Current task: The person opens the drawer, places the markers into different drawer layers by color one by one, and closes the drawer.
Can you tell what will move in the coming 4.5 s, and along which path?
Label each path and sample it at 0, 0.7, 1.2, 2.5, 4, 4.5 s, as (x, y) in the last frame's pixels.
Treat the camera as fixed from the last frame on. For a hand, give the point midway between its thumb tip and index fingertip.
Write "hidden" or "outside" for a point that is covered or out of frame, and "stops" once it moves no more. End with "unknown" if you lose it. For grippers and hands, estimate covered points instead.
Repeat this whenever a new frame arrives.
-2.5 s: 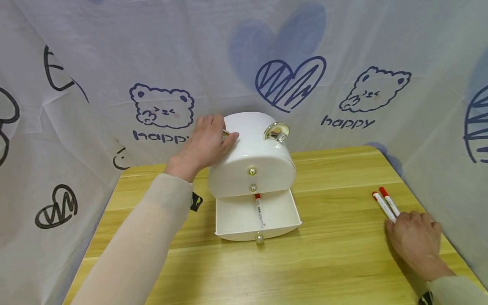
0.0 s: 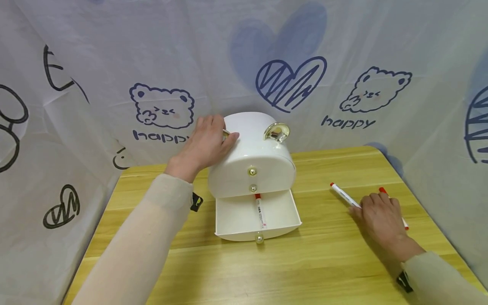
white marker with red cap: (348, 199) (325, 193) (303, 202) (284, 198) (256, 213) (256, 213)
right hand: (351, 207) (330, 203) (309, 210) (286, 203) (291, 191) (327, 188)

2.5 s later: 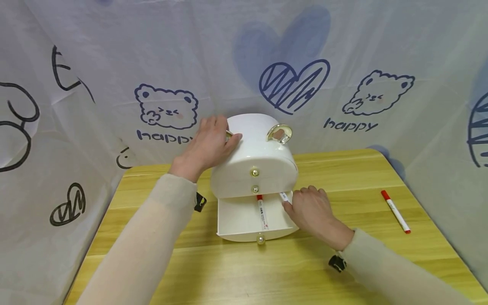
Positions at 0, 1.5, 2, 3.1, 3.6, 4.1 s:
white marker with red cap: (286, 199) (259, 213) stops
right hand: (288, 204) (293, 193) (329, 190) (391, 212) (390, 216) (390, 216)

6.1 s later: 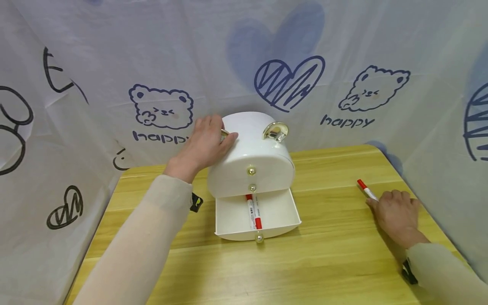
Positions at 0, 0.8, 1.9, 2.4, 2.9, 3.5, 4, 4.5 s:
white marker with red cap: (368, 191) (337, 175) (298, 197) (286, 205) (280, 197) (258, 208) stops
right hand: (368, 203) (341, 185) (305, 204) (295, 213) (283, 205) (279, 200) (279, 211) (269, 232)

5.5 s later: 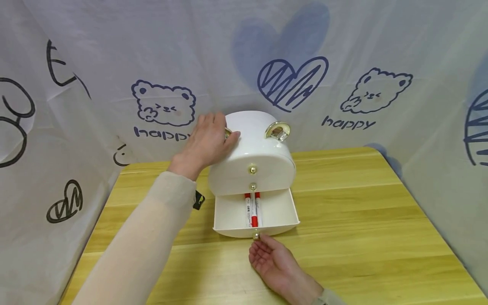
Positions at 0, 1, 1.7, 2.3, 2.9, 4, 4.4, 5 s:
white drawer with gold knob: (255, 214) (255, 209) (253, 202) (253, 200) (254, 198) stops
right hand: (256, 231) (256, 218) (254, 208) (254, 204) (255, 201) (253, 200) stops

